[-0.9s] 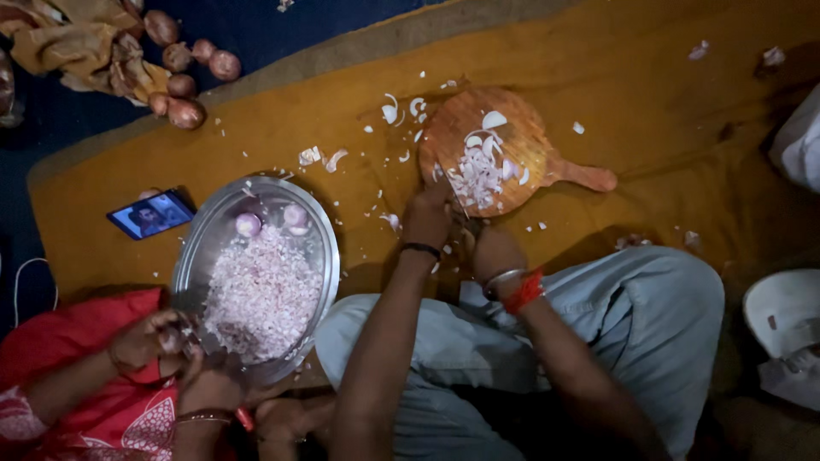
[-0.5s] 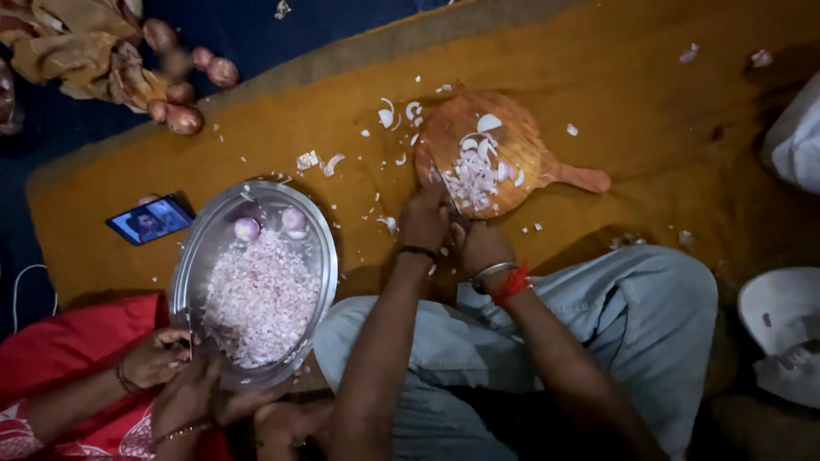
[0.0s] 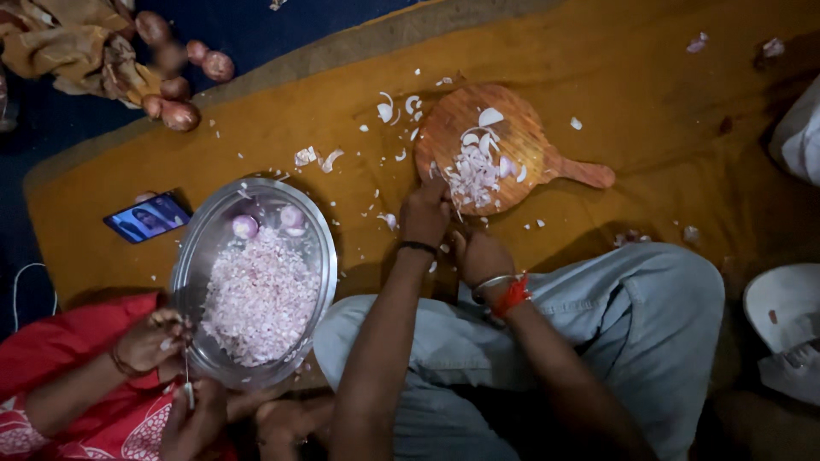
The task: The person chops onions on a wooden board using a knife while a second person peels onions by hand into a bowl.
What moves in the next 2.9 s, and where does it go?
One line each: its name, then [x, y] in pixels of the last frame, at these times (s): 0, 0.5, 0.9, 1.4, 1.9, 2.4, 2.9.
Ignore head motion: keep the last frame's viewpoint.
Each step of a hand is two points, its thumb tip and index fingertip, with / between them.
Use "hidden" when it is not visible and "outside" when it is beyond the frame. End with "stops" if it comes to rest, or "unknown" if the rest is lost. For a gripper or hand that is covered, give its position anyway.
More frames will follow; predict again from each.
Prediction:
kitchen knife: [455, 209] [493, 174] [498, 180] [528, 167] [477, 192] [476, 189] [450, 183]
left hand: [443, 203]/[445, 194] [432, 194]/[421, 160] [453, 199]/[454, 174] [480, 140]/[490, 132] [441, 186]/[448, 170] [438, 189]/[447, 171] [442, 191]/[439, 195]
right hand: [455, 235]/[459, 237] [494, 212]/[511, 229] [511, 216]/[518, 218] [534, 216]/[534, 215] [485, 233]/[490, 231] [482, 227]/[494, 232] [463, 220]/[471, 220]

